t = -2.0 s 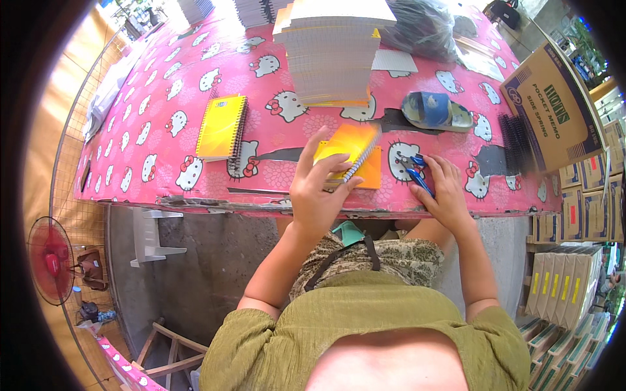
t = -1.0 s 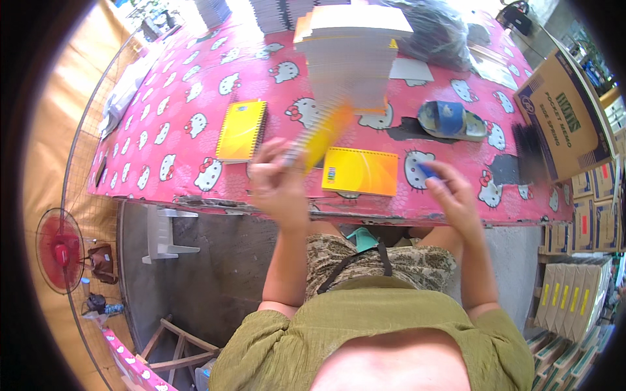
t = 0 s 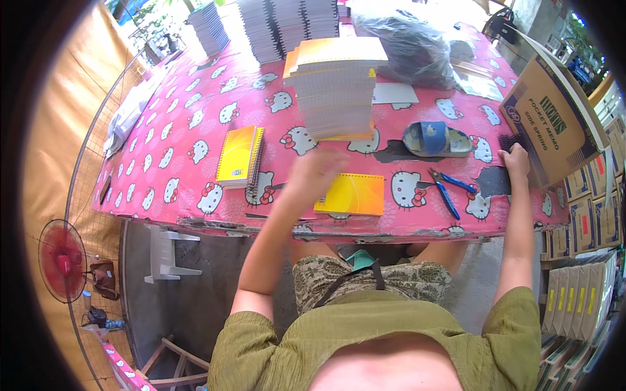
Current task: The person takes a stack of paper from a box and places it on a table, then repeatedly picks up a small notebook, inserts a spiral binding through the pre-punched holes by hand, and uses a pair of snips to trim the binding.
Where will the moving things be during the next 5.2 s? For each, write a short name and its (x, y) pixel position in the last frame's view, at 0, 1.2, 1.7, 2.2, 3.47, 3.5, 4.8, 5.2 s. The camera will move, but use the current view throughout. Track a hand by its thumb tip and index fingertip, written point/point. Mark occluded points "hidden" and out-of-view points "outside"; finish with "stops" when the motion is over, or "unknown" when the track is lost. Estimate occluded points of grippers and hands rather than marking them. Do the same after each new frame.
yellow pocket notebook: (351, 194) (353, 186) (349, 188) (352, 187) (373, 189) (375, 189) (367, 174) (372, 169)
blue-handled snips: (448, 189) (448, 189) (448, 189) (448, 189) (448, 189) (448, 189) (399, 204) (393, 209)
blue slide sandal: (437, 140) (437, 140) (437, 140) (437, 140) (397, 158) (381, 157) (448, 134) (448, 134)
black spiral binding coil: hidden (393, 185) (379, 189) (370, 187) (375, 182) (375, 183) (378, 170) (378, 166)
left hand: (336, 164)/(338, 151) (369, 188)/(364, 182) (365, 196)/(362, 185) (368, 196)/(364, 187) (347, 183)/(338, 167) (345, 183)/(337, 167) (362, 181)/(355, 170) (363, 187)/(361, 180)
right hand: (507, 151)/(515, 152) (405, 190)/(397, 179) (385, 191)/(391, 184) (383, 188)/(387, 186) (404, 170)/(395, 149) (401, 169)/(393, 148) (399, 217)/(407, 193) (391, 215)/(390, 201)

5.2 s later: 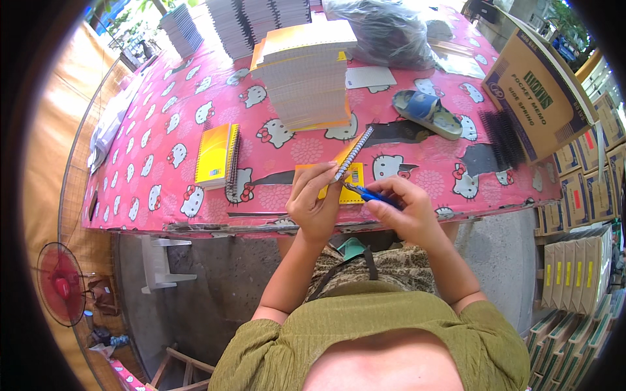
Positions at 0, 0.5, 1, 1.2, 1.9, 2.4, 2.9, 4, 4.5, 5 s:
yellow pocket notebook: (349, 156) (206, 155) (213, 151) stops
yellow pocket notebook: (337, 188) (337, 188) (337, 188) (319, 183) (332, 183) (344, 0) (315, 33) hidden hidden hidden
blue-handled snips: (372, 195) (429, 171) (435, 175) stops
black spiral binding coil: (354, 152) (203, 139) (195, 158) stops
bunch of unbound yellow notebooks: (305, 43) (305, 43) (305, 43) (305, 43) (305, 43) (305, 43) (305, 43) (333, 40) (337, 39) (353, 157)
left hand: (340, 175)/(337, 168) (181, 141)/(177, 129) (211, 125)/(208, 102) (213, 146)/(206, 120) (319, 208)/(307, 190) (230, 82)/(230, 75) (257, 61)/(266, 63) (293, 61)/(295, 62) (280, 64)/(268, 67) (346, 171)/(305, 129)
right hand: (372, 202)/(370, 188) (428, 178)/(437, 162) (369, 177)/(372, 159) (334, 172)/(338, 155) (334, 186)/(336, 164) (355, 8)/outside (330, 8)/outside (358, 16)/(352, 34) (362, 21)/(357, 35) (373, 179)/(385, 125)

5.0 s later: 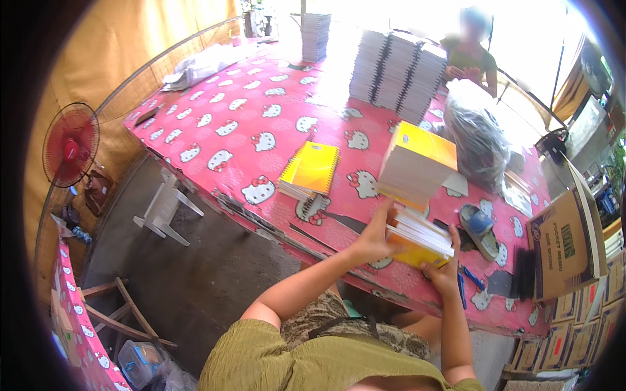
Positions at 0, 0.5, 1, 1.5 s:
bunch of unbound yellow notebooks: (421, 239) (417, 247) (418, 249) (446, 247)
left hand: (408, 247)/(393, 197) (406, 259)/(397, 211) (405, 261)/(395, 220) (384, 263)/(352, 219)
right hand: (422, 263)/(450, 226) (413, 272)/(439, 237) (416, 271)/(448, 236) (443, 256)/(443, 228)

